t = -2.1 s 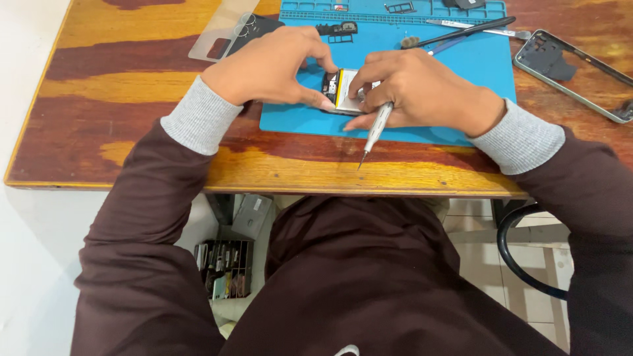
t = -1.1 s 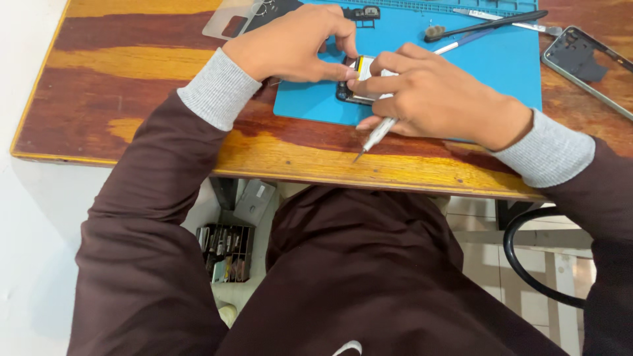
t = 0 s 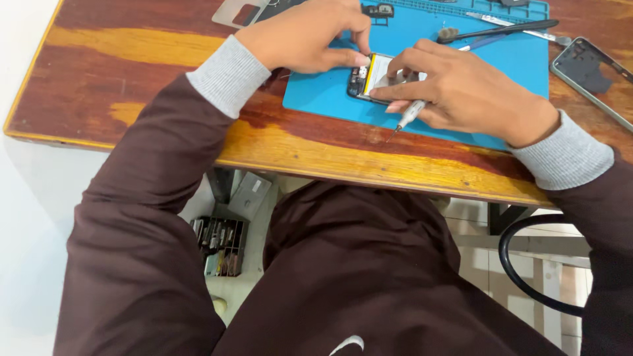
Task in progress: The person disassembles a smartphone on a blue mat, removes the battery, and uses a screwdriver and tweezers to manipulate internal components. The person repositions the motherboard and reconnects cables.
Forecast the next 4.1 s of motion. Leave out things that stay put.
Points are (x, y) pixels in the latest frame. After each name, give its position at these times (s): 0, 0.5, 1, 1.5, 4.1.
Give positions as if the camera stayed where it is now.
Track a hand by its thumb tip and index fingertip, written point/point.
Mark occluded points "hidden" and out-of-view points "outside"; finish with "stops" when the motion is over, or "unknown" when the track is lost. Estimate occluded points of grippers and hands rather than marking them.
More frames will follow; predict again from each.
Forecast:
silver precision screwdriver: (410, 114) (438, 97) (419, 122) (417, 113) hidden
opened smartphone with white battery: (396, 79) (407, 88) (406, 89) (400, 87) (414, 94)
left hand: (363, 69)/(358, 50) (369, 89)/(361, 62) (371, 94)/(362, 62) (371, 80)/(362, 59) (374, 70)/(363, 54)
right hand: (404, 119)/(373, 95) (405, 110)/(393, 104) (407, 121)/(379, 105) (408, 108)/(386, 96) unknown

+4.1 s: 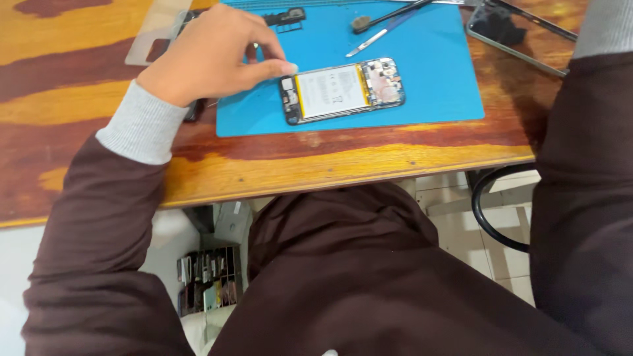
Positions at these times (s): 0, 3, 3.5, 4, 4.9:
opened smartphone with white battery: (341, 91) (366, 89) (345, 91) stops
phone midframe with black plate: (524, 38) (524, 38) (458, 32) (375, 25) (325, 26)
left hand: (291, 77)/(278, 62) (371, 141)/(398, 89) (340, 64)/outside (337, 79)/(341, 42) (327, 62)/(333, 9)

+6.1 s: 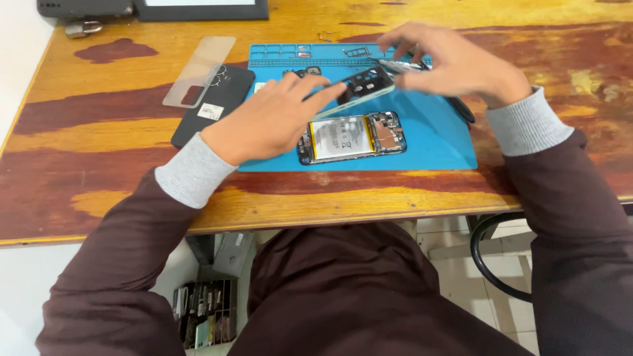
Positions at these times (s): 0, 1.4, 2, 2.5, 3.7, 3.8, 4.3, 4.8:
opened smartphone with white battery: (351, 137) (351, 137) (351, 137) (339, 112) stops
phone midframe with black plate: (341, 97) (345, 128) (347, 122) (343, 111) (339, 110) stops
left hand: (303, 118)/(342, 84) (314, 175)/(312, 107) (313, 151)/(312, 99) (313, 142)/(317, 87) (305, 136)/(316, 94) (305, 135)/(315, 95) (288, 125)/(295, 77) (324, 124)/(334, 87)
right hand: (394, 91)/(383, 43) (392, 153)/(373, 98) (394, 145)/(368, 88) (383, 135)/(374, 87) (382, 139)/(367, 85) (381, 139)/(367, 86) (386, 138)/(376, 94) (386, 135)/(379, 91)

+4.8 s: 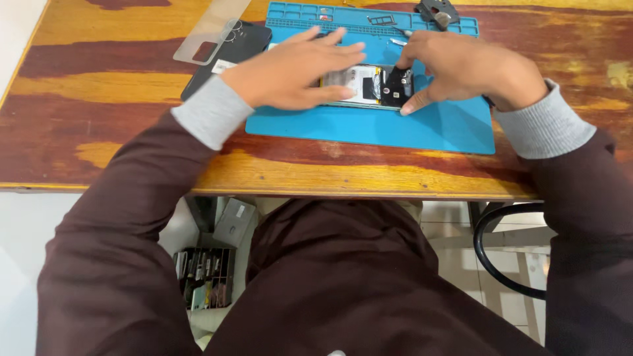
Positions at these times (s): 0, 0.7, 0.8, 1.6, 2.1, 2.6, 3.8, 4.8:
opened smartphone with white battery: (360, 86) (367, 91) (366, 86) (360, 82) (359, 84) (361, 84) (370, 75) (374, 71)
phone midframe with black plate: (360, 87) (370, 91) (370, 86) (361, 83) (361, 85) (363, 85) (371, 77) (371, 74)
left hand: (346, 95)/(360, 57) (369, 108)/(380, 60) (368, 105)/(379, 57) (308, 107)/(316, 49) (305, 87)/(312, 52) (304, 106)/(307, 73) (372, 121)/(395, 95) (389, 87)/(369, 48)
right hand: (408, 114)/(406, 66) (396, 108)/(426, 63) (396, 108)/(434, 65) (393, 111)/(407, 68) (392, 113)/(404, 64) (401, 118)/(396, 59) (418, 108)/(420, 66) (418, 91)/(419, 54)

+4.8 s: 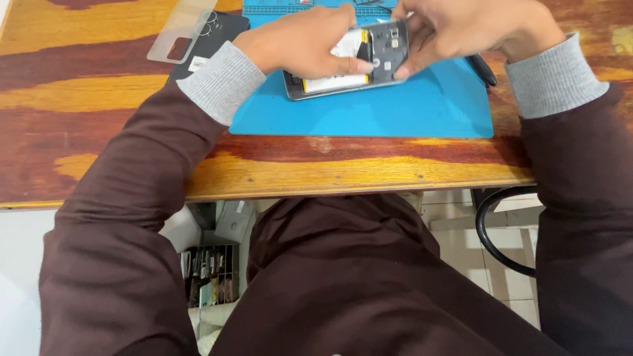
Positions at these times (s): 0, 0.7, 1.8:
opened smartphone with white battery: (348, 57) (346, 37) (359, 49)
phone midframe with black plate: (348, 60) (348, 39) (356, 52)
left hand: (368, 72)/(345, 30) (339, 4)/(341, 19) outside/(371, 20)

